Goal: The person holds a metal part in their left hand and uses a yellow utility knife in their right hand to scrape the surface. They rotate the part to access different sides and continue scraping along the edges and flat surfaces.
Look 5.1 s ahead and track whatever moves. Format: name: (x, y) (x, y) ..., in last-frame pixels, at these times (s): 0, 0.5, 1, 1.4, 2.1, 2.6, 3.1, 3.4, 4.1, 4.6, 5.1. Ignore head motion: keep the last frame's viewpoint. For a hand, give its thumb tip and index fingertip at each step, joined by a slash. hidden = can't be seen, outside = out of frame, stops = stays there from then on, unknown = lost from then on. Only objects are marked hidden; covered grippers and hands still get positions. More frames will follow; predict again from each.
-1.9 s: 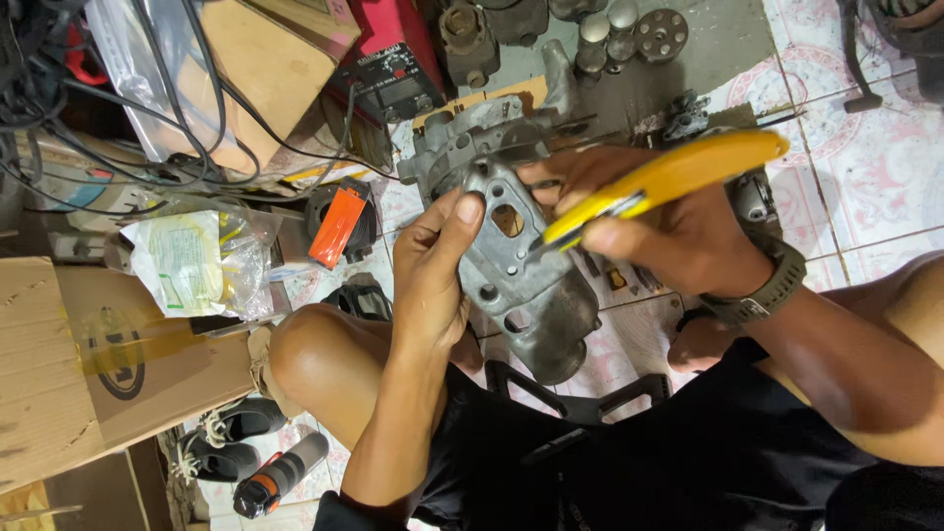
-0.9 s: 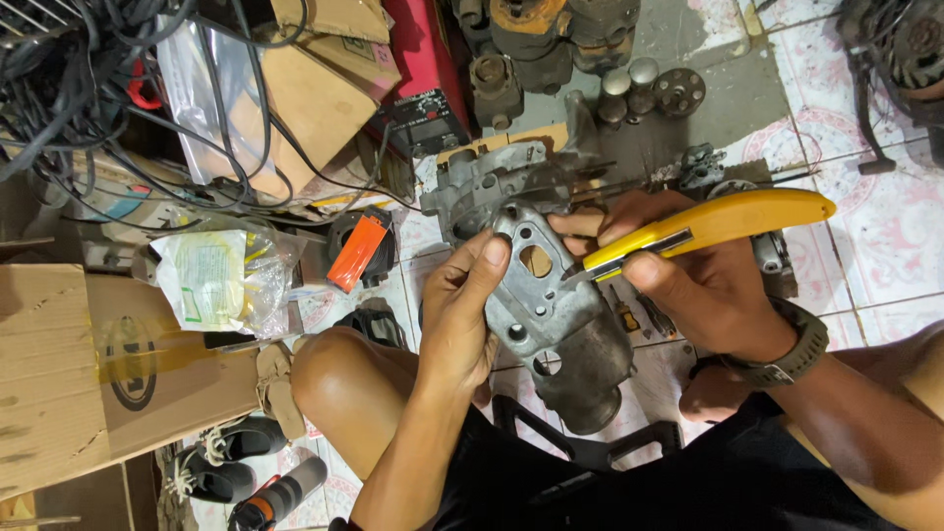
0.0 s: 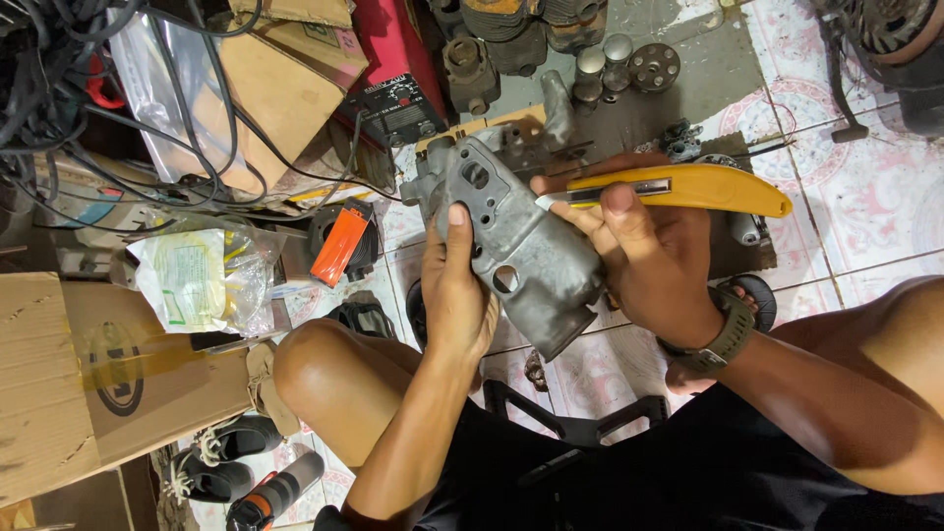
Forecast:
gray cast metal housing: (509, 243) (510, 250) (510, 249) (517, 248) (454, 219) (446, 222) (444, 223) (441, 222) (440, 220) stops
yellow utility knife: (671, 186) (678, 199) (676, 192) (683, 191) (700, 225) (698, 257) (696, 267) (692, 266) (691, 259) (691, 267) (690, 270)
left hand: (455, 218)/(465, 199) (481, 224)/(468, 197) (490, 227)/(473, 195) (496, 226)/(486, 199) (435, 228)/(394, 191) (434, 233)/(390, 193) (435, 234)/(376, 189) (432, 233)/(370, 189) (429, 236)/(353, 192) (430, 240)/(348, 193) (428, 240)/(345, 194)
right hand: (619, 214)/(607, 232) (617, 217)/(596, 193) (607, 214)/(593, 232) (612, 211)/(574, 203) (574, 251)/(585, 222) (557, 274)/(565, 252) (551, 275)/(568, 253) (553, 274)/(563, 256) (555, 271)/(560, 251) (550, 280)/(555, 261) (552, 281)/(557, 261)

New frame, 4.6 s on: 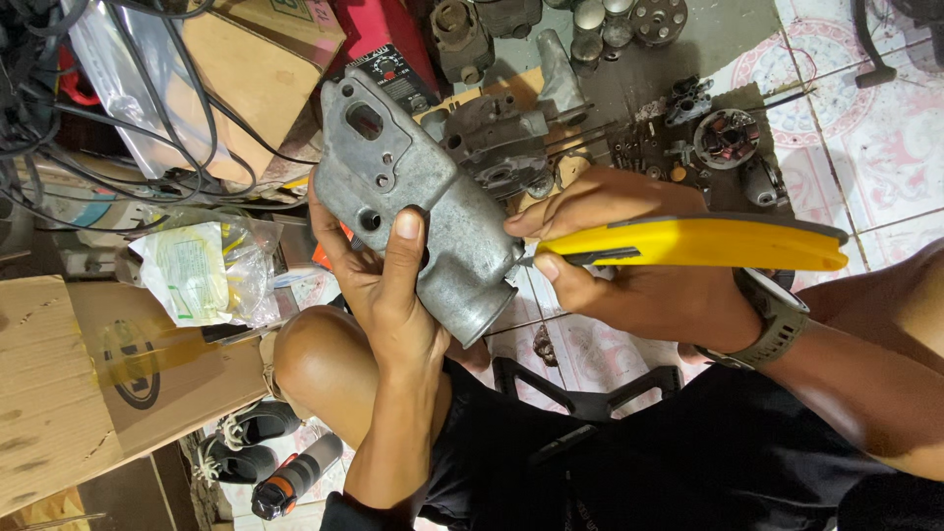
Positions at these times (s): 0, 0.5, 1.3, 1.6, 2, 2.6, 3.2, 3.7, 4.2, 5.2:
yellow utility knife: (689, 242) (688, 245) (692, 241) (693, 242) (691, 243) (699, 263) (692, 277) (685, 292) (676, 308) (668, 315)
left hand: (407, 226)/(321, 180) (405, 227)/(318, 181) (405, 225)/(324, 179) (407, 224)/(327, 179) (409, 226)/(329, 178) (385, 246)/(294, 186) (386, 234)/(311, 185) (385, 231)/(316, 184) (384, 242)/(307, 185) (384, 244)/(301, 183)
right hand: (536, 263)/(540, 242) (538, 264)/(542, 242) (541, 259)/(543, 240) (542, 264)/(541, 241) (542, 265)/(541, 242) (556, 278)/(573, 244) (542, 268)/(569, 241) (538, 270)/(561, 249) (538, 294)/(554, 259) (527, 310)/(548, 268)

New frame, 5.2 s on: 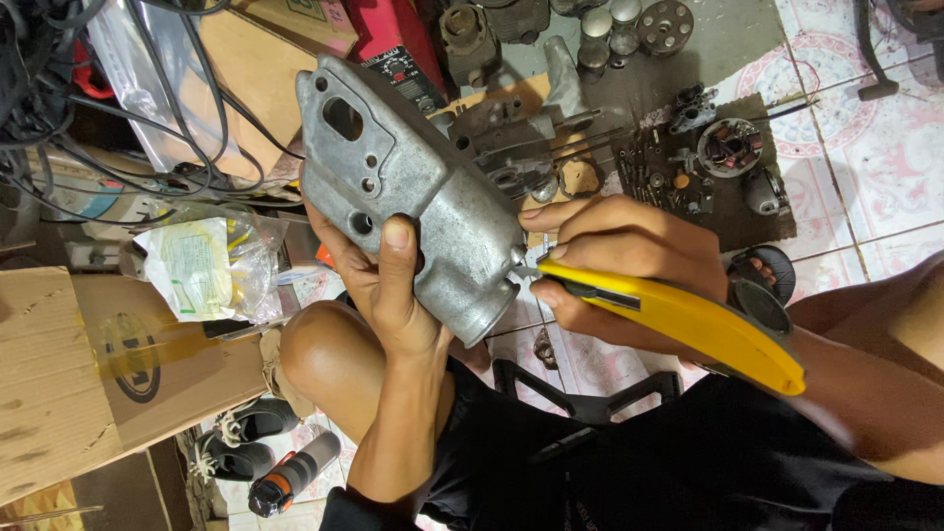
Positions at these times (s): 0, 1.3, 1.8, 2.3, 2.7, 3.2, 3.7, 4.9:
yellow utility knife: (679, 314) (664, 327) (674, 323) (672, 325) (662, 328) (662, 332) (665, 333) (668, 341)
right hand: (538, 307)/(560, 266) (531, 342)/(534, 287) (535, 328)/(552, 279) (538, 334)/(550, 283) (536, 343)/(539, 289) (536, 342)/(538, 293) (535, 341)/(543, 291) (540, 352)/(545, 304)

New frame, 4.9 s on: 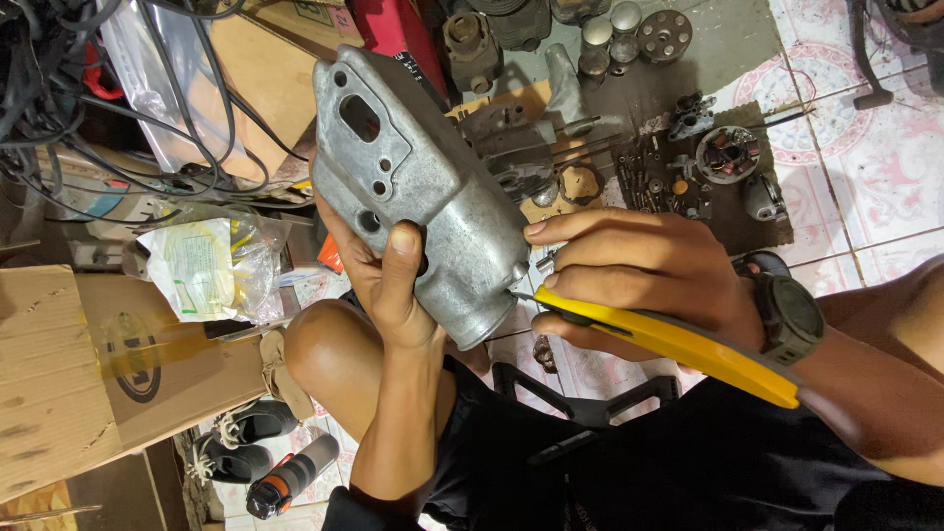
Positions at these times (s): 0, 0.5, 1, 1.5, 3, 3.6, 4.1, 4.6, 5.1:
right hand: (543, 347)/(548, 300) (536, 342)/(542, 291) (544, 337)/(548, 291) (546, 334)/(557, 288) (545, 325)/(558, 282) stops

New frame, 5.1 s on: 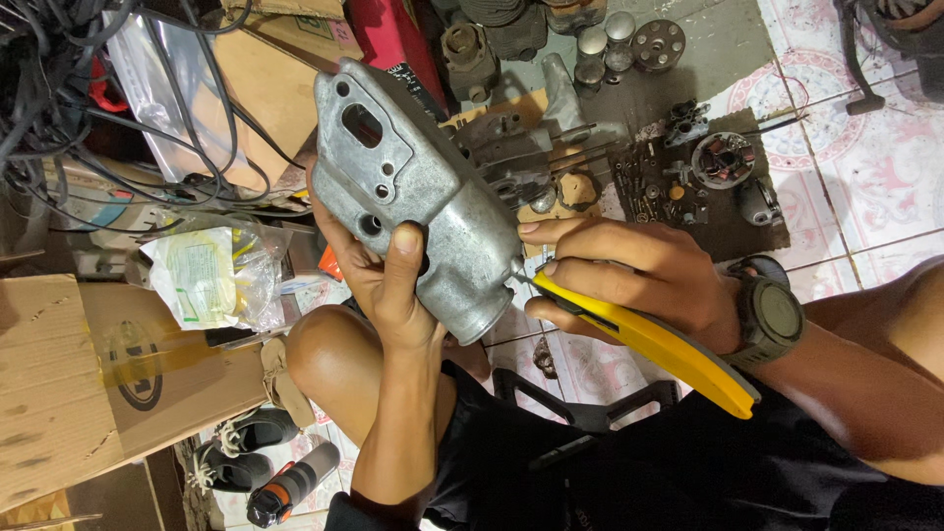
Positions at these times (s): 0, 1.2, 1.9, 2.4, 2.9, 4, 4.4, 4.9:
gray cast metal housing: (417, 199) (419, 202) (417, 202) (440, 210) (451, 200) (412, 186) (402, 189) (398, 188)
yellow utility knife: (653, 338) (645, 338) (649, 338) (689, 380) (668, 372) (622, 372) (595, 372) (595, 365)
left hand: (405, 242)/(317, 177) (405, 243)/(324, 169) (402, 248)/(326, 169) (400, 255)/(402, 184) (415, 249)/(421, 182) (442, 226)/(416, 177) (433, 230)/(400, 179) (434, 226)/(371, 186)
right hand: (540, 324)/(549, 281) (531, 342)/(539, 287) (536, 346)/(538, 297) (551, 371)/(559, 341) (553, 359)/(542, 323) (561, 320)/(529, 310) (534, 330)/(512, 312) (530, 318)/(509, 304)

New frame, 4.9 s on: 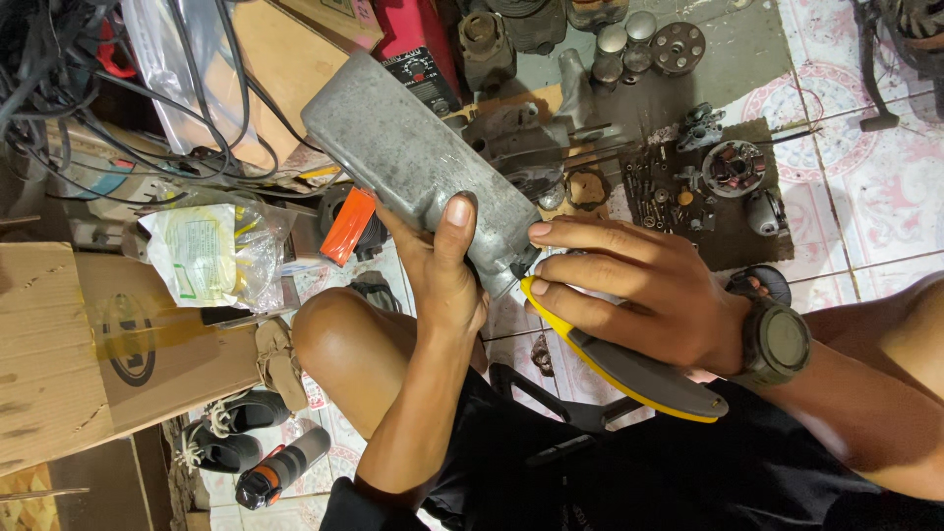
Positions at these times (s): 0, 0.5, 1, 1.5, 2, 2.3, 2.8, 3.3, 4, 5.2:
gray cast metal housing: (422, 173) (424, 173) (453, 188) (482, 196) (484, 197) (491, 200) (504, 209) (516, 215) stops
yellow utility knife: (622, 364) (621, 364) (671, 315) (703, 277) (696, 256) (693, 259) (700, 258) (714, 258) stops
left hand: (459, 213)/(391, 168) (458, 212)/(391, 171) (453, 197)/(452, 173) (461, 190)/(509, 181) (463, 196)/(525, 182) (474, 195)/(534, 189) (497, 195)/(533, 191) (513, 194)/(544, 195) stops
right hand: (558, 313)/(537, 298) (562, 313)/(536, 296) (540, 317)/(563, 268) (572, 267)/(590, 239) (564, 277)/(570, 239) (563, 290)/(574, 246) (574, 290)/(573, 257) (608, 288)/(587, 259) (609, 295)/(586, 262) (595, 292)/(586, 257)

